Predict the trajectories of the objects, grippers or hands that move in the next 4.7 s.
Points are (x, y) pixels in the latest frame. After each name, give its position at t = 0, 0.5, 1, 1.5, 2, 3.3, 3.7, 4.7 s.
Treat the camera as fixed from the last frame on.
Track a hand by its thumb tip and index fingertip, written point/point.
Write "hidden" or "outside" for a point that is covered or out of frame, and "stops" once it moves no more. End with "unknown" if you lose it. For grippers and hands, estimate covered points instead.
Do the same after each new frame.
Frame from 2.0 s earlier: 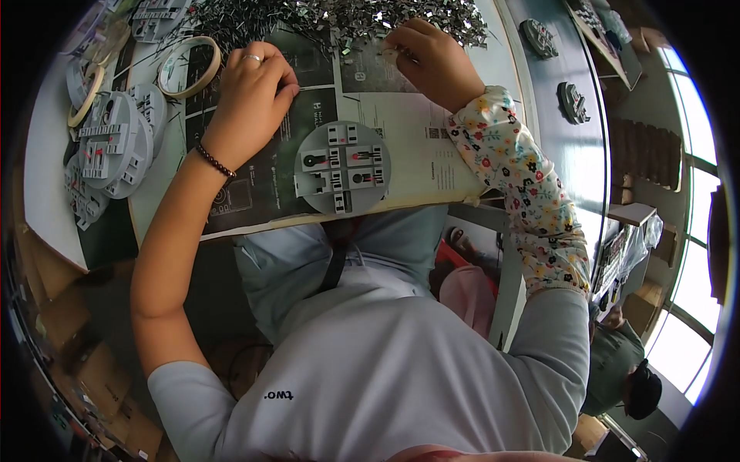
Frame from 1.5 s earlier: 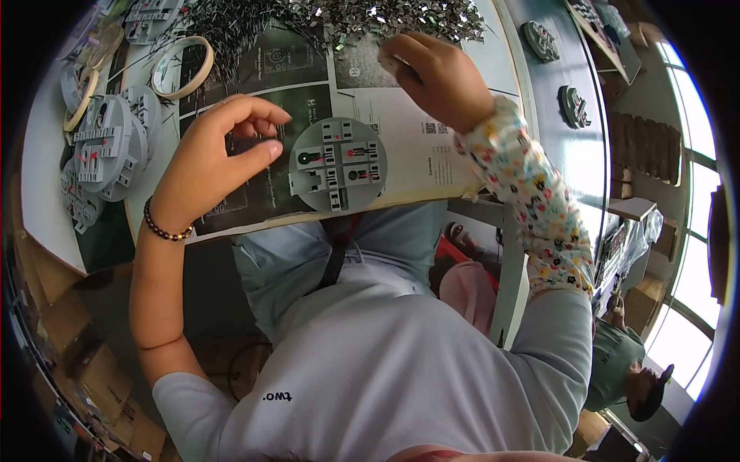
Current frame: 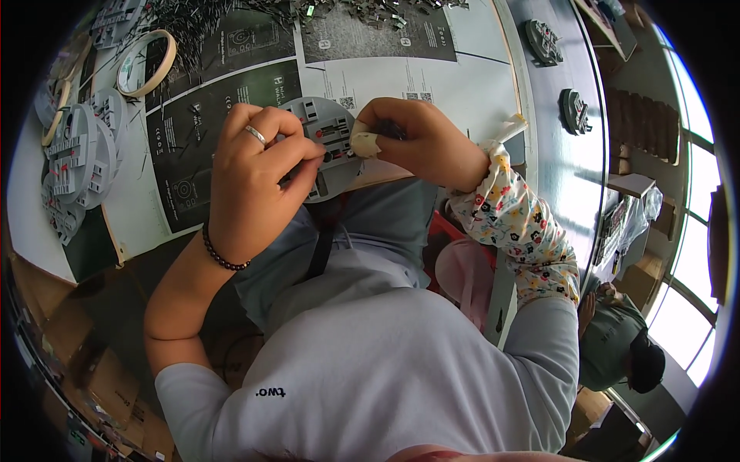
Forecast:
round gray plastic socket plate: (310, 149) (311, 150) (316, 150) (317, 147) (316, 145) (314, 148) (315, 147) (565, 269)
small dark-handled screwdriver: (391, 129) (388, 133) (381, 110) hidden hidden hidden hidden hidden
left hand: (305, 155)/(315, 149) (318, 153)/(321, 144) (325, 152)/(320, 148) (327, 162)/(324, 150) (325, 182)/(331, 161) (322, 194)/(353, 168) (329, 198)/(332, 164) (503, 182)/(532, 141)
right hand: (369, 147)/(359, 138) (369, 150)/(352, 144) (361, 135)/(349, 133) (367, 156)/(352, 140) (370, 167)/(357, 147) (388, 82)/(357, 145) (431, 139)/(410, 180) (578, 276)/(574, 283)

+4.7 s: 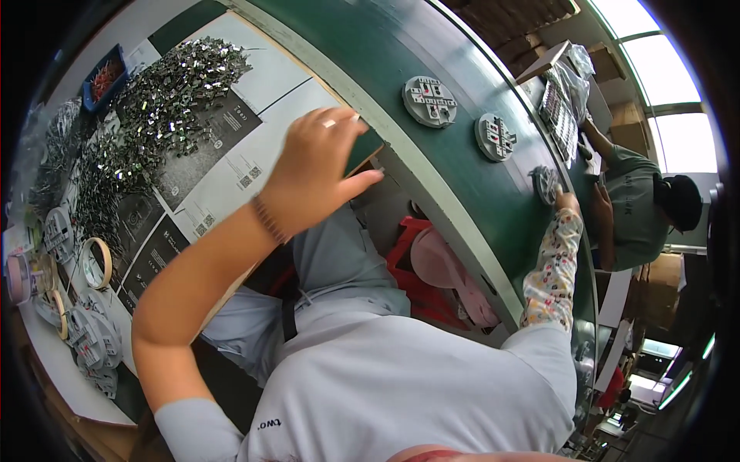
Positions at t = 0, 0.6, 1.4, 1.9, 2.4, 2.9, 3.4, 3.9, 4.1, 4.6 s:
round gray plastic socket plate: (495, 136) (485, 122) (201, 258) (201, 258) (201, 258) (201, 258) (197, 259) (211, 253) stops
round gray plastic socket plate: (429, 102) (127, 142) (85, 336) stops
small dark-handled screwdriver: hidden hidden hidden hidden hidden hidden hidden (274, 204) (265, 197) (265, 192)
left hand: (370, 178)/(361, 126) (166, 199)/(80, 150) (188, 308)/(148, 256) (215, 262)/(184, 230) (166, 222)/(162, 220) (166, 220)/(152, 218) (192, 268)/(183, 260) (222, 259)/(211, 263) stops
right hand: (560, 182)/(562, 190) (489, 104)/(482, 100) (181, 171)/(163, 175) (206, 162)/(188, 166) (207, 188)/(190, 184) (174, 207)/(161, 198) (233, 246)/(208, 244) (267, 259)/(241, 260) (261, 255)/(235, 256) (246, 239)/(228, 239)

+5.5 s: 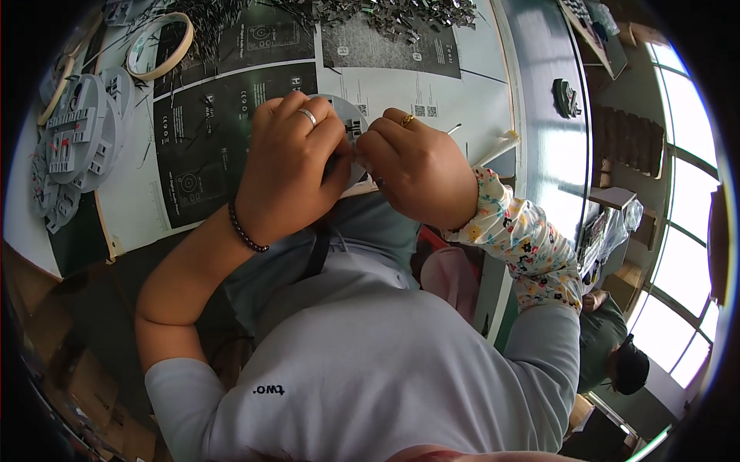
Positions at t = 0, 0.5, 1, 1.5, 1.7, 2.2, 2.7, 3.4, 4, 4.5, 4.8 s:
small dark-handled screwdriver: (451, 132) (454, 140) (457, 148) (460, 157) (456, 125) (444, 62) (436, 107) hidden hidden (430, 152) (404, 138)
left hand: (340, 155)/(336, 149) (341, 191)/(347, 156) (343, 191)/(347, 156) (276, 2)/outside (256, 21)/(252, 17) (251, 42)/(255, 32) (260, 69)/(266, 65) (338, 123)/(338, 96) (298, 111)/(298, 104) (307, 153)/(326, 146) (303, 154)/(324, 147)
right hand: (381, 168)/(369, 153) (386, 171)/(365, 144) (384, 185)/(365, 144) (395, 182)/(371, 143) (460, 145)/(439, 109) (435, 54)/(424, 39) (431, 95)/(426, 84) (383, 151)/(371, 140) (413, 150)/(403, 136) (409, 149)/(401, 134) (380, 145)/(370, 133)

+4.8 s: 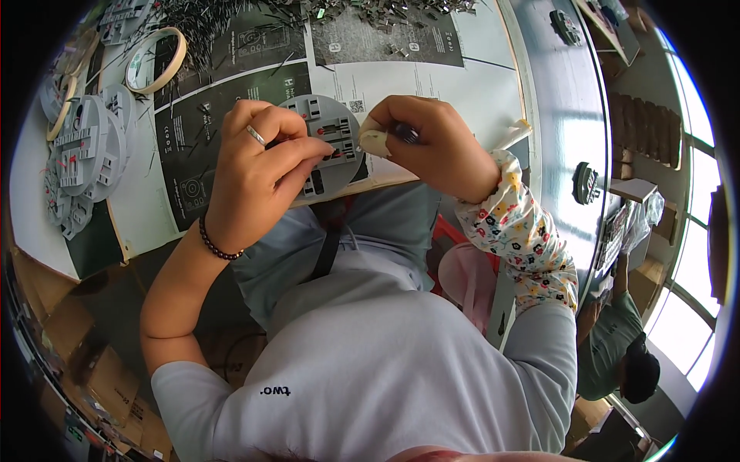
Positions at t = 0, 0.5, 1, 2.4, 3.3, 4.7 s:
round gray plastic socket plate: (314, 147) (314, 145) (318, 149) (315, 147) (313, 149) (473, 159)
small dark-handled screwdriver: (405, 133) (390, 129) (389, 119) hidden hidden hidden
left hand: (302, 154)/(321, 147) (308, 149)/(319, 139) (327, 155)/(322, 152) (330, 176)/(339, 151) (333, 204)/(354, 167) (400, 202)/(403, 162)
right hand: (380, 142)/(369, 130) (370, 150)/(356, 138) (366, 141)/(349, 135) (383, 187)/(360, 152) (382, 80)/(367, 136) (477, 136)/(475, 93)

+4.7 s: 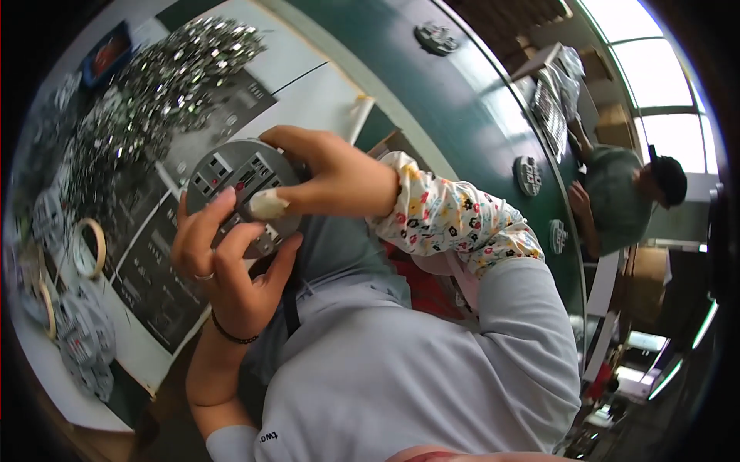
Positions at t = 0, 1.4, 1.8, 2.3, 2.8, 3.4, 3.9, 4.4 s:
round gray plastic socket plate: (243, 199) (448, 163) (448, 163) (448, 163) (448, 163) (448, 163) hidden hidden
round gray plastic socket plate: (528, 176) (205, 248) (203, 247) (199, 245) (212, 244) (212, 241) (211, 244) (207, 246)
left hand: (274, 247)/(240, 225) (203, 275)/(174, 251) (210, 241)/(209, 222) (201, 240)/(195, 235) (232, 246)/(219, 248) (229, 246)/(220, 250) (227, 248)/(217, 248) (237, 256)/(222, 247)
right hand: (290, 156)/(280, 121) (249, 129)/(235, 125) (211, 210)/(185, 215) (258, 240)/(238, 235) (271, 234)/(242, 229) (266, 225)/(243, 220) (262, 223)/(241, 223) (264, 235)/(247, 230)

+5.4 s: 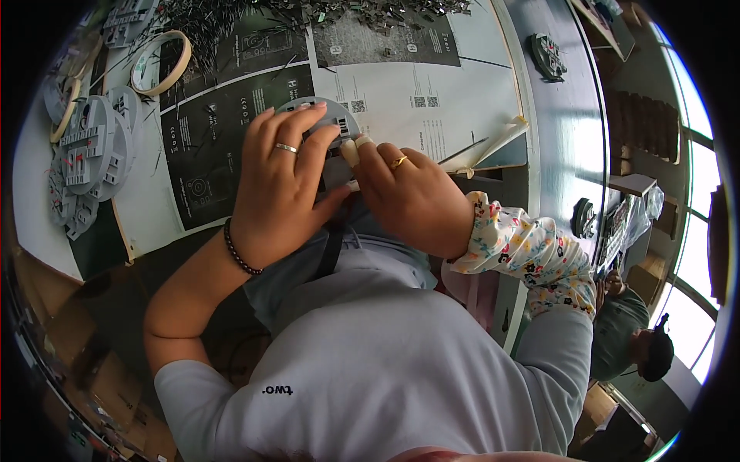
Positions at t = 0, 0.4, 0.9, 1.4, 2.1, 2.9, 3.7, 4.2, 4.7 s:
small dark-handled screwdriver: hidden (475, 57) (448, 127) (422, 125) (384, 123) hidden hidden hidden hidden
left hand: (339, 178)/(337, 130) (270, 62)/(264, 57) (277, 142)/(300, 128) (312, 159)/(319, 148) (309, 152)/(311, 146) (326, 147)/(322, 143) (330, 148)/(328, 143) (332, 164)/(328, 154) (333, 169)/(332, 153)
right hand: (376, 184)/(352, 150) (462, 54)/(446, 31) (430, 123)/(420, 105) (416, 149)/(408, 138) (364, 136)/(357, 123) (362, 143)/(351, 135) (366, 144)/(361, 131) (375, 162)/(358, 147) (382, 180)/(361, 157)

